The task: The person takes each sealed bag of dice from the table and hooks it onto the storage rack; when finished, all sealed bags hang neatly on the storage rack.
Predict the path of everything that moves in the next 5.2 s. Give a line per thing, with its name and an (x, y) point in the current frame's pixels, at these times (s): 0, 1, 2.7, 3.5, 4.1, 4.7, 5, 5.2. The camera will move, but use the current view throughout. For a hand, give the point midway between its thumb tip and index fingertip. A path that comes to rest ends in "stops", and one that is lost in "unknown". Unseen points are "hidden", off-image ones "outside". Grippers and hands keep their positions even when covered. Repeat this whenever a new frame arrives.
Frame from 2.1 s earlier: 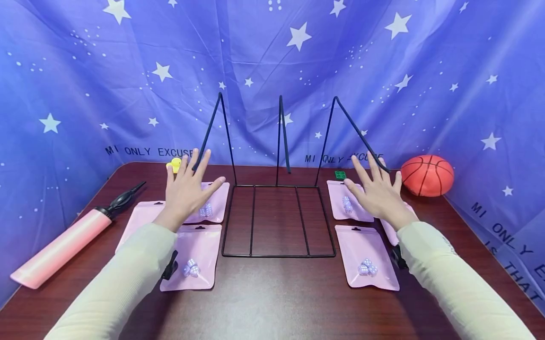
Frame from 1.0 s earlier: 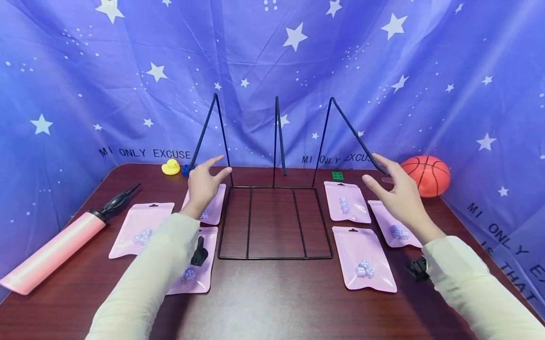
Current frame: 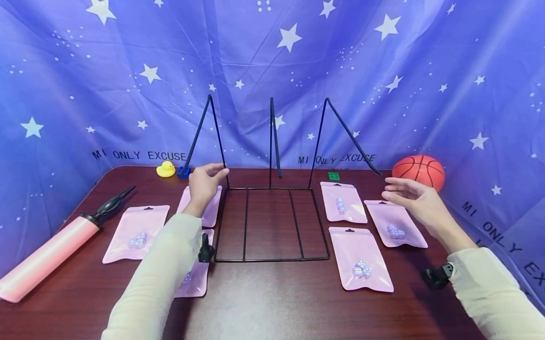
pink sealed bag of dice: (395, 224) (395, 224) (397, 224) (401, 216) (393, 199) (378, 200) (382, 209) (385, 209)
right hand: (390, 188) (403, 210) (408, 222) (418, 213) (414, 198) (399, 200) (402, 208) (406, 208)

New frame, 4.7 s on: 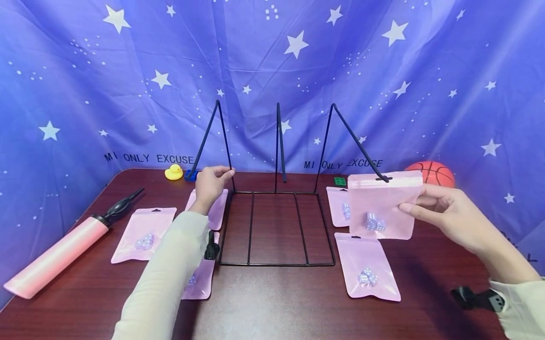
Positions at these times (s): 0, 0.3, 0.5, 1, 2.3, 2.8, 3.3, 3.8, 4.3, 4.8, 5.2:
pink sealed bag of dice: (384, 205) (387, 215) (390, 215) (380, 205) (357, 179) (351, 168) (345, 156) (340, 148) (335, 141) (334, 138) (333, 136)
right hand: (406, 206) (409, 214) (413, 214) (403, 204) (381, 179) (377, 169) (366, 155) (359, 146) (355, 140) (352, 136) (351, 138)

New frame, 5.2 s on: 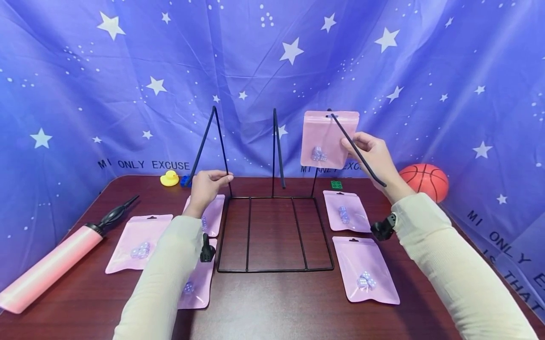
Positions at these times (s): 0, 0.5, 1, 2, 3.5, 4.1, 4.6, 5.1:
pink sealed bag of dice: (365, 269) (365, 269) (365, 269) (364, 269) (369, 267) (368, 267) (372, 264) (375, 252)
right hand: (347, 142) (358, 143) (380, 182) (375, 254) (377, 257) (380, 254) (391, 252) (396, 241)

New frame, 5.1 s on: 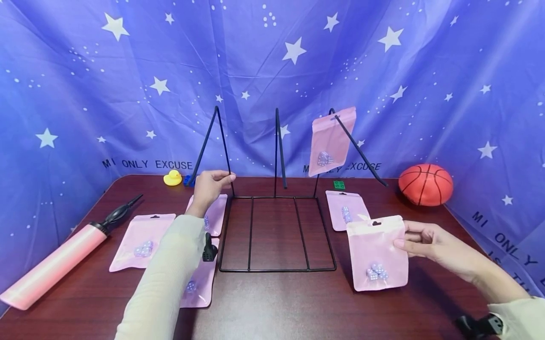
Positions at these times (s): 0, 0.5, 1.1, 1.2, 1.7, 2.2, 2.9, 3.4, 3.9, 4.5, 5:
pink sealed bag of dice: (377, 253) (393, 237) (380, 211) (378, 207) (364, 195) (359, 187) (352, 174) (346, 166) (339, 157) (334, 150) (333, 147)
right hand: (399, 242) (420, 226) (411, 206) (410, 203) (393, 192) (386, 181) (375, 167) (370, 159) (362, 151) (357, 141) (355, 137)

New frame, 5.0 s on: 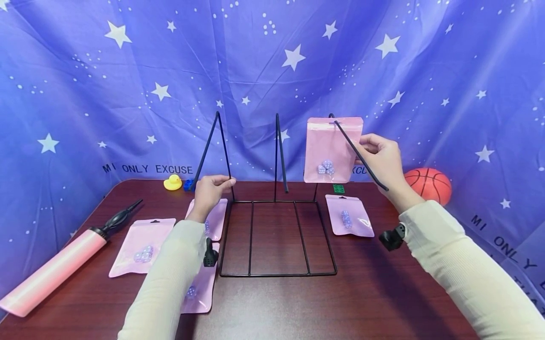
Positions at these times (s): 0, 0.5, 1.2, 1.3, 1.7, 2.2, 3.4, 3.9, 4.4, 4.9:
right hand: (354, 142) (353, 139) (365, 145) (371, 149) (376, 180) (374, 203) (366, 212) (365, 214) unknown

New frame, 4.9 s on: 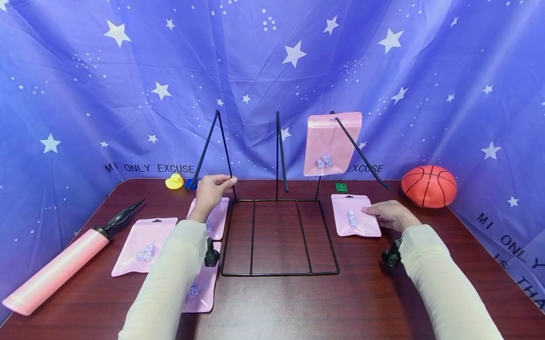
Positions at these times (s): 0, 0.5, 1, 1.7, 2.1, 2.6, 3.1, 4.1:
pink sealed bag of dice: (355, 215) (357, 215) (362, 210) (375, 200) (388, 205) (388, 221) (385, 227) (298, 229)
right hand: (370, 213) (371, 212) (373, 205) (393, 198) (409, 205) (419, 222) (416, 225) (331, 226)

